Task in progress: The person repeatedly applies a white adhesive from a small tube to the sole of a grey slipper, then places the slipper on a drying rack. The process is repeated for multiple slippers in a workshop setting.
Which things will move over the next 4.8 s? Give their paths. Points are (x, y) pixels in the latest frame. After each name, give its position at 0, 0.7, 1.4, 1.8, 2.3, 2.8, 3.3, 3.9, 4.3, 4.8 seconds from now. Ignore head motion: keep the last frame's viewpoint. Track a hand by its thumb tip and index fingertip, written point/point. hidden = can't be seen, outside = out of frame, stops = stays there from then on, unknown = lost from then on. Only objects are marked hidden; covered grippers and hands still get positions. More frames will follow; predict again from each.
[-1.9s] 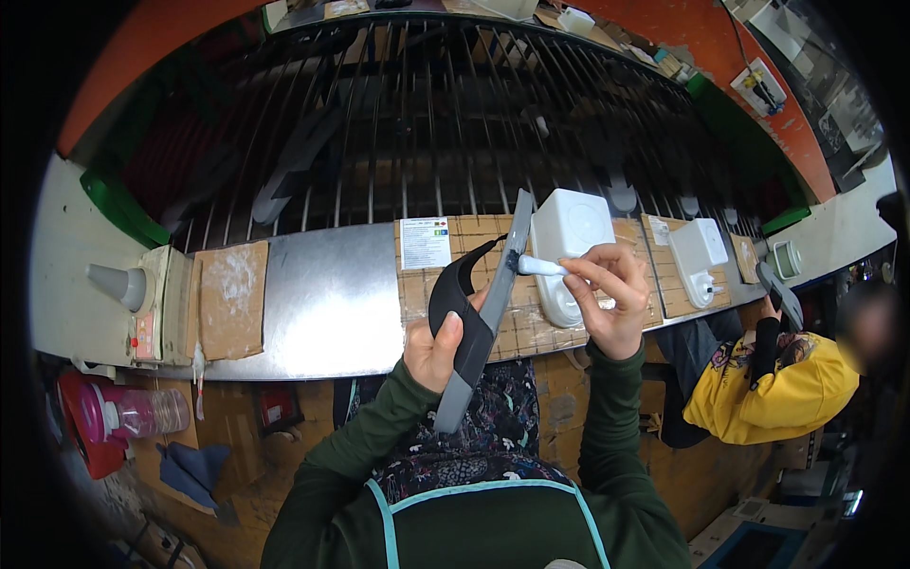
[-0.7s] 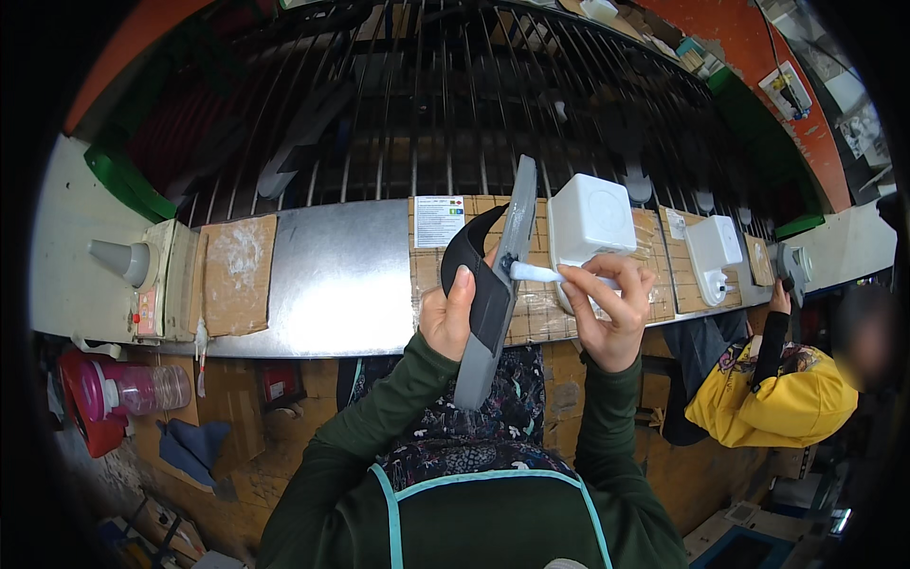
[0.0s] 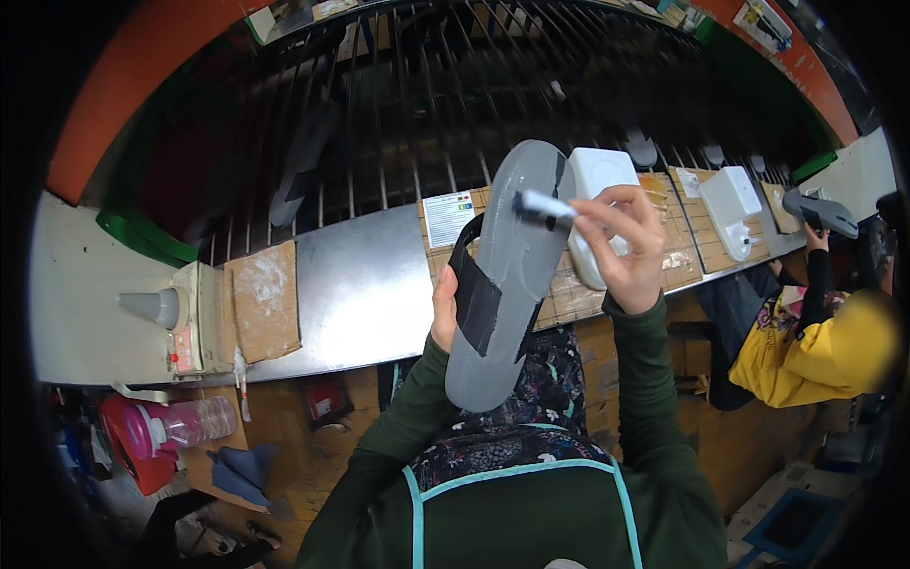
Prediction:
grey slipper with black strap: (506, 275) (489, 274) (475, 267) (479, 270) (481, 269) (486, 271) (487, 269) (481, 254) (479, 250) (492, 251)
white glue brush with dark bristles: (559, 209) (535, 288) (520, 307) (528, 277) (534, 279) (547, 269) (540, 281) (534, 298) (534, 306) (525, 321)
left hand: (431, 262)/(497, 239) (416, 255)/(485, 235) (426, 265)/(459, 225) (439, 270)/(463, 237) (444, 269)/(475, 243) (450, 267)/(487, 258) (451, 263)/(491, 256) (440, 247)/(468, 216) (433, 244)/(462, 212) (416, 241)/(488, 225)
right hand: (572, 230)/(572, 210) (557, 280)/(553, 266) (528, 321)/(525, 305) (538, 294)/(542, 275) (549, 290)/(550, 269) (558, 285)/(561, 264) (554, 291)/(554, 271) (547, 305)/(546, 285) (546, 311)/(545, 290) (538, 327)/(533, 304)

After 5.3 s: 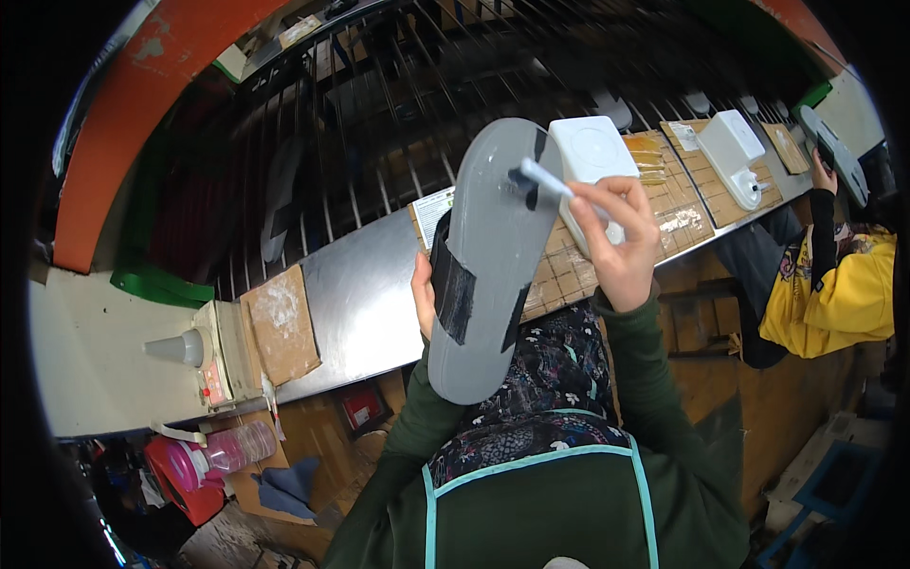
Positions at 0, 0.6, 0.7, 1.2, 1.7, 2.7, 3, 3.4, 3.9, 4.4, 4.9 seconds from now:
grey slipper with black strap: (493, 257) (467, 263) (462, 259) (442, 252) (436, 250) (440, 248) (443, 250) (436, 245) (430, 237) (429, 229) (448, 214)
white glue brush with dark bristles: (556, 185) (523, 275) (534, 243) (544, 287) (535, 301) (520, 279) (519, 278) (521, 284) (522, 284) (527, 278) (532, 249)
left hand: (409, 252)/(467, 220) (398, 262)/(452, 235) (395, 260)/(445, 230) (493, 319)/(407, 224) (500, 325)/(407, 222) (498, 329)/(432, 231) (498, 332)/(420, 223) (492, 327)/(410, 214) (482, 313)/(396, 197) (472, 297)/(400, 185) (469, 238)/(407, 165)
right hand: (574, 205)/(574, 184) (543, 281)/(536, 264) (546, 265)/(543, 250) (555, 299)/(544, 287) (552, 309)/(545, 293) (542, 291)/(535, 273) (540, 289)/(532, 267) (542, 291)/(532, 270) (543, 291)/(534, 269) (543, 288)/(535, 265) (547, 260)/(539, 238)

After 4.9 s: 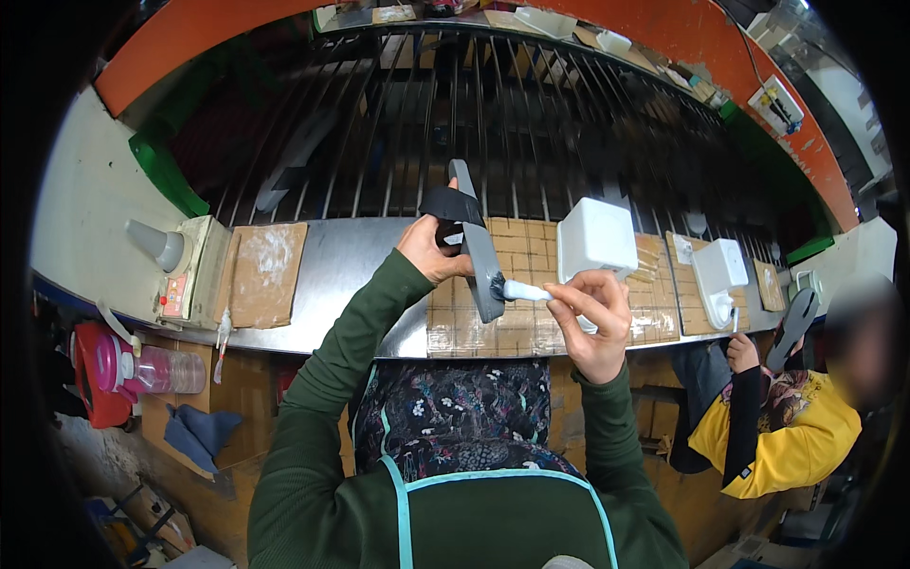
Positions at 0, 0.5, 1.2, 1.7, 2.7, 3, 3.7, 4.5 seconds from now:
grey slipper with black strap: (471, 238) (496, 236) (526, 281) (535, 303) (542, 313) (544, 329) (544, 339) (544, 343)
white glue brush with dark bristles: (539, 293) (557, 268) (556, 255) (577, 245) (578, 271) (571, 274) (563, 285) (565, 297)
left hand: (482, 266)/(452, 181) (493, 220)/(494, 214) (494, 236)/(542, 268) (504, 244)/(550, 285) (510, 250)/(551, 296) (511, 260)/(560, 301) (508, 262)/(567, 305) (503, 265)/(561, 309)
right hand: (546, 307)/(549, 286) (565, 281)/(569, 258) (574, 267)/(573, 243) (590, 259)/(594, 236) (599, 278)/(597, 258) (591, 282)/(588, 261) (582, 292)/(578, 272) (585, 305)/(579, 287)

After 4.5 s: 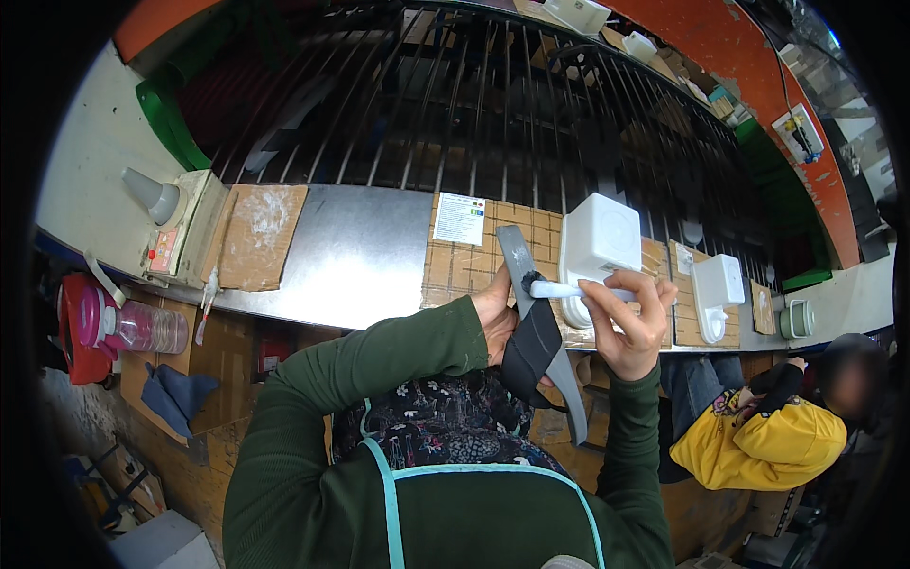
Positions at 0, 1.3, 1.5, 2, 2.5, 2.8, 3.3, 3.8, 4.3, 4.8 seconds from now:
grey slipper with black strap: (540, 334) (529, 339) (525, 337) (514, 345) (450, 266) (473, 232) (491, 218) (411, 273) (417, 280) (481, 288)
white glue brush with dark bristles: (569, 290) (574, 272) (559, 288) (531, 260) (602, 296) (603, 312) (602, 339) (611, 339) (604, 321) (597, 322)
left hand: (508, 250)/(561, 302) (504, 254)/(552, 302) (509, 262)/(551, 306) (516, 298)/(537, 283) (424, 246)/(465, 251) (408, 204)/(462, 219) (471, 253)/(446, 210) (376, 277)/(383, 244) (376, 289)/(375, 249) (460, 301)/(461, 267)
right hand: (587, 300)/(585, 282) (589, 285)/(593, 264) (579, 294)/(580, 277) (547, 271)/(548, 252) (596, 314)/(588, 302) (585, 309)/(569, 294) (557, 348)/(542, 322) (613, 352)/(617, 350) (611, 330)/(614, 328) (603, 330)/(594, 330)

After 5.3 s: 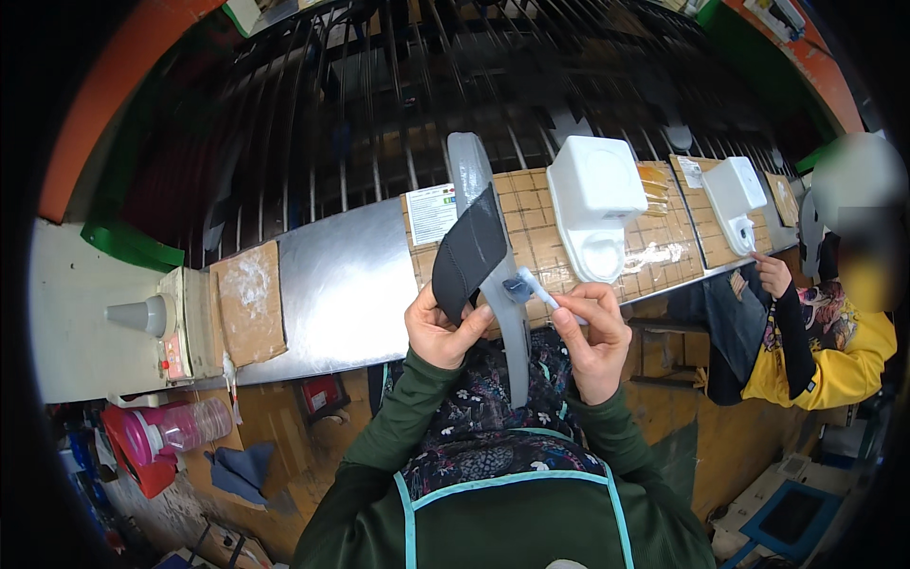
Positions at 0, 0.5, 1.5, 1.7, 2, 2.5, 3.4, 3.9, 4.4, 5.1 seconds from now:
grey slipper with black strap: (486, 267) (500, 283) (501, 288) (498, 285) (495, 280) (492, 276) (493, 261) (489, 242) (480, 230) (481, 246)
white glue brush with dark bristles: (545, 296) (550, 256) (561, 267) (559, 273) (554, 278) (551, 280) (549, 292) (548, 291) (538, 308) (540, 250)
left hand: (487, 308)/(472, 289) (495, 333)/(485, 304) (492, 336)/(481, 305) (489, 333)/(475, 302) (483, 327)/(474, 290) (475, 323)/(471, 277) (476, 299)/(472, 261) (477, 272)/(467, 239) (465, 247)/(453, 233) (467, 255)/(441, 227)
right hand: (550, 312)/(554, 292) (562, 274)/(567, 253) (581, 279)/(582, 258) (580, 282)/(580, 262) (576, 284)/(575, 265) (576, 287)/(570, 267) (567, 295)/(564, 276) (567, 294)/(563, 277) (558, 306)/(554, 288) (553, 269)/(548, 250)

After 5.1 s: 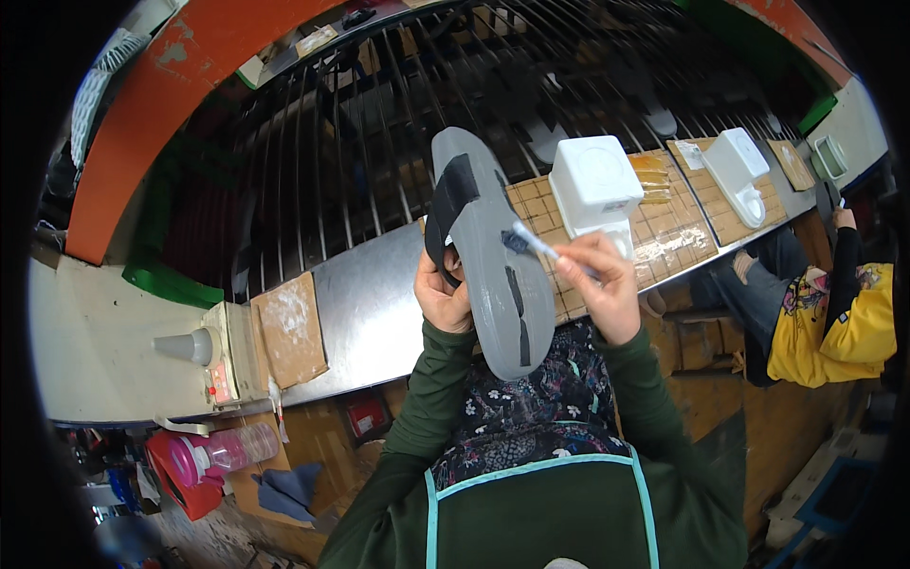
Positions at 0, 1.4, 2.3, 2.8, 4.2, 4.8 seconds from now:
grey slipper with black strap: (491, 253) (460, 246) (451, 230) (458, 205) (501, 201) (497, 271)
white glue brush with dark bristles: (545, 249) (543, 278) (554, 290) (559, 258) (546, 198) (496, 256)
left hand: (478, 262)/(454, 241) (485, 290)/(450, 266) (468, 258)/(432, 237) (463, 214)/(439, 201) (476, 185)/(493, 205) (493, 251)/(505, 229)
right hand: (558, 265)/(552, 248) (563, 292)/(562, 271) (568, 301)/(569, 281) (571, 274)/(572, 253) (575, 205)/(562, 181) (526, 247)/(502, 233)

